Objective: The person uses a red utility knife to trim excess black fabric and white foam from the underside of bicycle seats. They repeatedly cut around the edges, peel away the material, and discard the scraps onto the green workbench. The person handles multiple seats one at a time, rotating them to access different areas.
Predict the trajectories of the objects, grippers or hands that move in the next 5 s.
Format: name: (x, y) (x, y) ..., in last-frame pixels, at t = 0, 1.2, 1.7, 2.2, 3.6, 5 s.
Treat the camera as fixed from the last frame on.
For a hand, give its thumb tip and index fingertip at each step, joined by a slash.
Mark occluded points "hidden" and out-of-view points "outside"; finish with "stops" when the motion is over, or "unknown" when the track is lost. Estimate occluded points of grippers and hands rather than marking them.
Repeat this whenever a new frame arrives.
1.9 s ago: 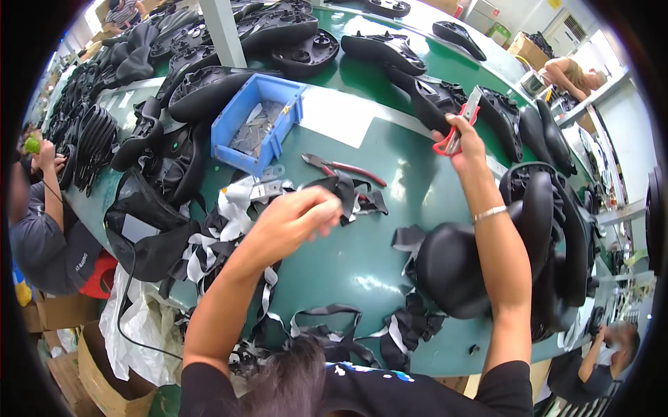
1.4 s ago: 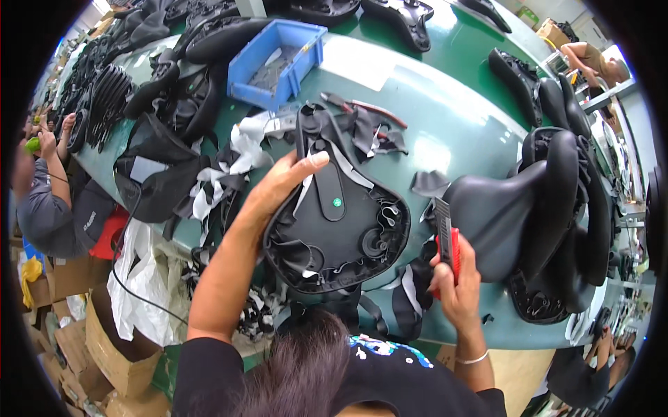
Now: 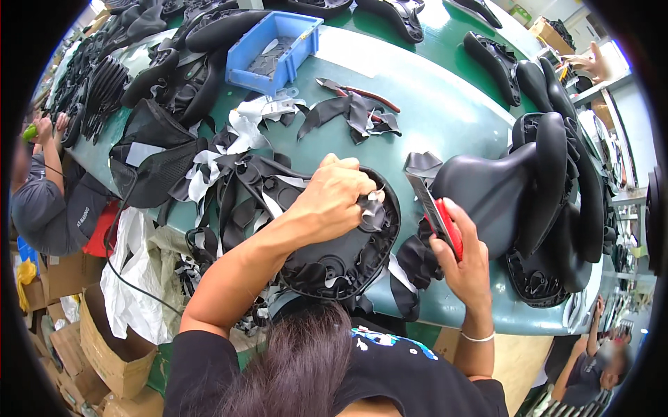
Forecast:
red utility knife: (438, 217) (415, 188) (433, 225) (393, 188) (477, 48) (439, 267)
black bicycle seat: (322, 236) (365, 247) (360, 245) (320, 239) outside hidden
black bicycle seat: (494, 65) (494, 65) (494, 65) (494, 65) (459, 19) (322, 229)
long black fabric strip: (373, 206) (293, 212) (257, 163) (324, 145) hidden (318, 124)
left hand: (370, 201)/(368, 200) (264, 180)/(318, 177) (129, 93)/(132, 142) (341, 128)/(341, 150) (395, 116)/(387, 89) (301, 178)/(300, 171)
right hand: (422, 242)/(437, 199) (435, 194)/(413, 176) (454, 248)/(437, 212) (425, 213)/(400, 178) (463, 50)/(469, 51) (414, 281)/(432, 244)

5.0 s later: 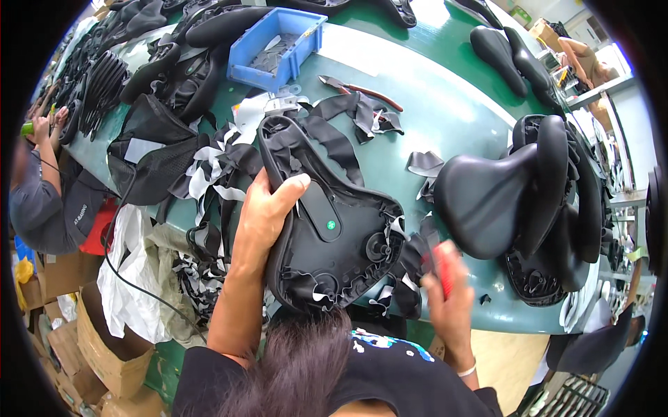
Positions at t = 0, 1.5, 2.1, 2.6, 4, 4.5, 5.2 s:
red utility knife: (440, 266) (415, 212) (407, 223) (434, 202) (440, 245) (504, 45) (457, 17)
black bicycle seat: (326, 227) (320, 209) (325, 180) (358, 231) (365, 242) outside outside
black bicycle seat: (496, 54) (496, 54) (496, 54) (496, 54) (496, 54) (496, 54) outside
long black fabric strip: hidden (406, 197) (353, 145) (267, 186) hidden hidden hidden
left hand: (305, 175)/(303, 169) (412, 167)/(402, 171) (323, 94)/(317, 115) (136, 144)/(173, 212) (342, 139)/(324, 103) (372, 23)/(377, 37) (414, 63)/(396, 19)
right hand: (416, 280)/(435, 242) (412, 233)/(416, 193) (418, 239)/(417, 202) (456, 221)/(433, 191) (406, 274)/(454, 232) (495, 37)/(505, 38) (448, 5)/outside

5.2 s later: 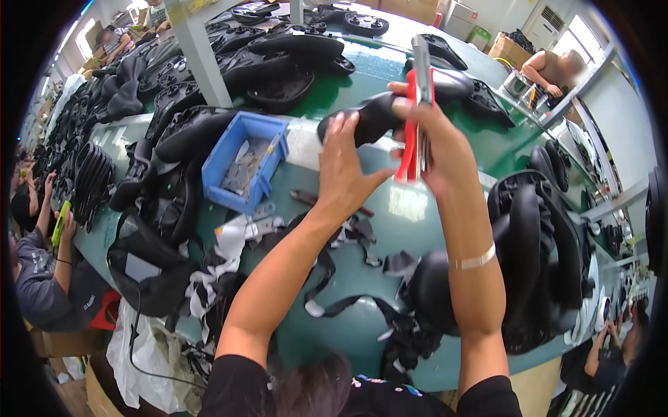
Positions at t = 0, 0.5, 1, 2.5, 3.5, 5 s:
red utility knife: (417, 115) (426, 328) (403, 356) (412, 351) (386, 354) (397, 331)
black bicycle seat: (371, 118) (333, 339) (335, 342) (345, 338) (326, 319) (318, 347)
black fabric strip: hidden hidden hidden hidden (349, 341) (349, 276)
small white-backed fabric scrap: hidden (345, 271) (340, 273) hidden (309, 365) (353, 357)
left hand: (379, 165)/(356, 121) (326, 268)/(322, 260) (314, 281)/(301, 267) (346, 321)/(330, 285) (309, 332)/(287, 298) (319, 253)/(321, 266)
right hand: (405, 106)/(396, 92) (423, 337)/(430, 311) (399, 372)/(407, 346) (410, 363)/(420, 337) (382, 371)/(393, 340) (403, 349)/(401, 315)

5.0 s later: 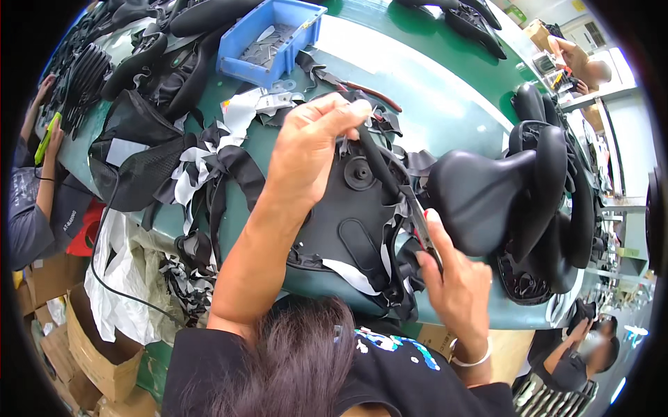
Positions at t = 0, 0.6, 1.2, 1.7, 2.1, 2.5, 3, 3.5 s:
red utility knife: (424, 229) (445, 196) (405, 244) (411, 281) (442, 288) (399, 259) (426, 232) (470, 9)
black bicycle seat: (350, 214) (343, 216) (350, 206) (350, 206) (350, 206) (350, 206) (355, 208) outside
black fabric strip: (376, 156) (312, 111) hidden hidden hidden hidden hidden hidden
black fabric strip with white backing: hidden (395, 215) (348, 143) (269, 56) (267, 90) (267, 90) (267, 90) hidden
small white-backed fabric scrap: (350, 275) (350, 275) (350, 275) (350, 275) (379, 273) (370, 245) hidden hidden
left hand: (362, 104)/(359, 121) (401, 180)/(379, 166) (332, 94)/(320, 103) (249, 60)/(246, 71) (357, 268)/(372, 254) (374, 242)/(379, 234) (333, 154)/(312, 150) outside
right hand: (425, 255)/(433, 208) (442, 210)/(444, 175) (407, 278)/(417, 232) (418, 308)/(422, 275) (423, 298)/(444, 267) (404, 278)/(385, 251) (410, 251)/(421, 222) (455, 7)/(463, 5)

